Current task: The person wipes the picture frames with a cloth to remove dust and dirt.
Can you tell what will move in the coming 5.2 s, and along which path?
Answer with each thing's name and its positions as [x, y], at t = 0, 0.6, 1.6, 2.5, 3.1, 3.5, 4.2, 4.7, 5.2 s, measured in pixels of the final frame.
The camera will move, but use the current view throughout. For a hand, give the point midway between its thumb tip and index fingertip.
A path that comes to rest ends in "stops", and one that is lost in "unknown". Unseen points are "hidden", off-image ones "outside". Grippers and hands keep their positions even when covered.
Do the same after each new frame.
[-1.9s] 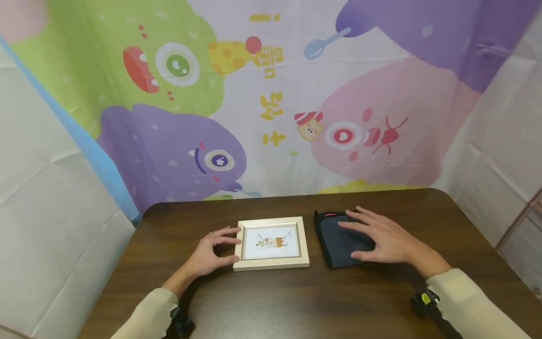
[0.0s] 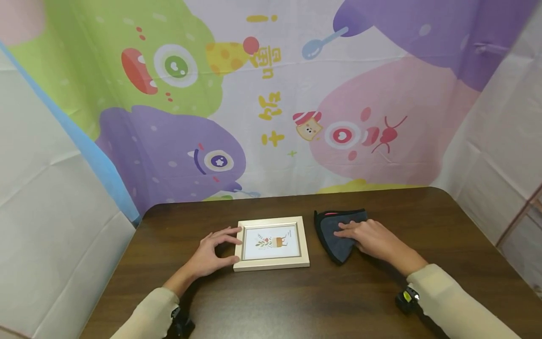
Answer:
dark gray cleaning cloth: [340, 234] [340, 230] [329, 215] [307, 223] [304, 230] [304, 231] [309, 252] [308, 251] [304, 236]
right hand: [338, 232] [340, 223] [331, 208] [310, 218] [301, 231] [301, 234] [307, 253] [306, 250] [301, 236]

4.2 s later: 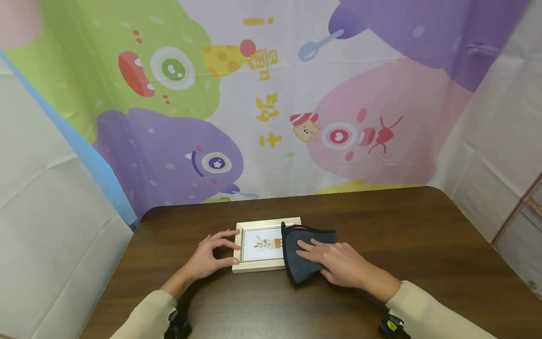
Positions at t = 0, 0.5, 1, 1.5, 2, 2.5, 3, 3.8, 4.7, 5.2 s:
dark gray cleaning cloth: [307, 252] [306, 252] [302, 236] [300, 227] [301, 232] [306, 251] [307, 255] [301, 233] [306, 221] [306, 219]
right hand: [305, 254] [304, 251] [300, 237] [298, 228] [299, 234] [303, 252] [304, 256] [299, 234] [309, 215] [307, 217]

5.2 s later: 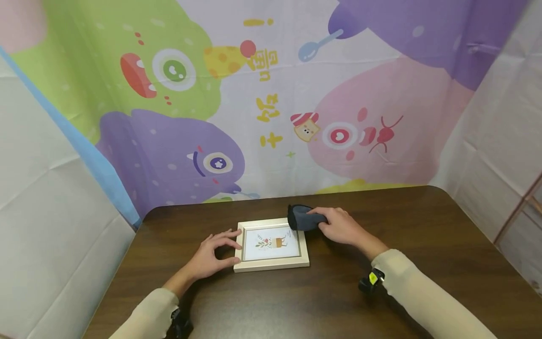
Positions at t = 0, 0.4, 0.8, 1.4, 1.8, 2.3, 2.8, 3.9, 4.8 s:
dark gray cleaning cloth: [307, 218] [304, 221] [304, 224] [306, 227] [308, 235] [312, 250] [313, 258] [310, 246] [306, 223]
right hand: [308, 216] [305, 221] [307, 226] [307, 231] [309, 241] [311, 258] [313, 266] [310, 251] [305, 228]

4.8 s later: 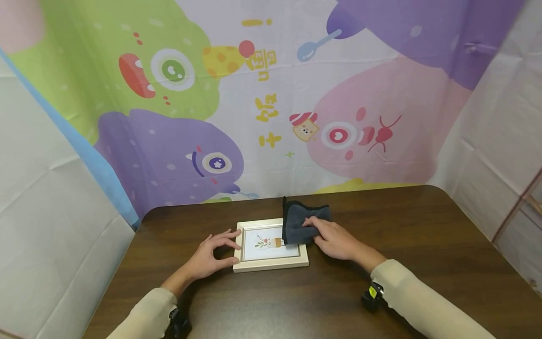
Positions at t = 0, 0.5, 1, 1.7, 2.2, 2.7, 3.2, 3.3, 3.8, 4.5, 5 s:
dark gray cleaning cloth: [305, 223] [306, 229] [307, 237] [311, 253] [312, 253] [308, 240] [304, 223] [304, 221] [304, 221] [304, 214] [300, 207]
right hand: [304, 227] [306, 235] [309, 243] [312, 262] [310, 259] [305, 245] [302, 227] [302, 226] [301, 225] [304, 210] [301, 198]

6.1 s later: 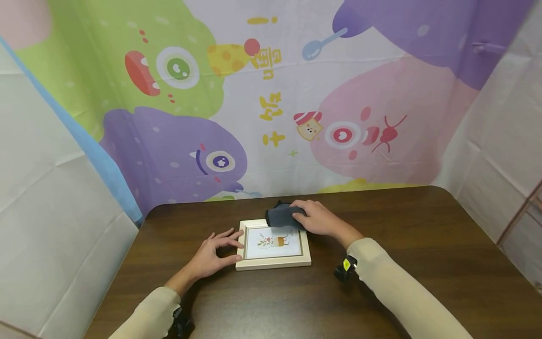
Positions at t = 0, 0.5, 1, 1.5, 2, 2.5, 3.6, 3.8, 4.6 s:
dark gray cleaning cloth: [288, 217] [273, 216] [255, 217] [251, 219] [255, 218] [271, 217] [288, 214] [282, 215] [247, 220]
right hand: [287, 209] [271, 207] [253, 207] [249, 209] [254, 209] [269, 205] [284, 202] [279, 203] [246, 210]

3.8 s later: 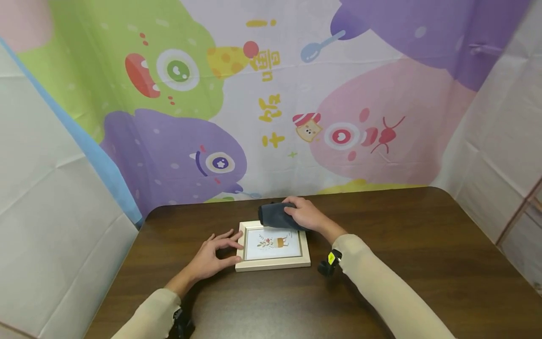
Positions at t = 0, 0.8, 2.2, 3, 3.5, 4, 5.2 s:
dark gray cleaning cloth: [282, 216] [247, 221] [274, 219] [293, 211] [294, 207] [292, 210] [272, 210]
right hand: [279, 204] [246, 211] [272, 207] [290, 197] [291, 195] [290, 198] [271, 199]

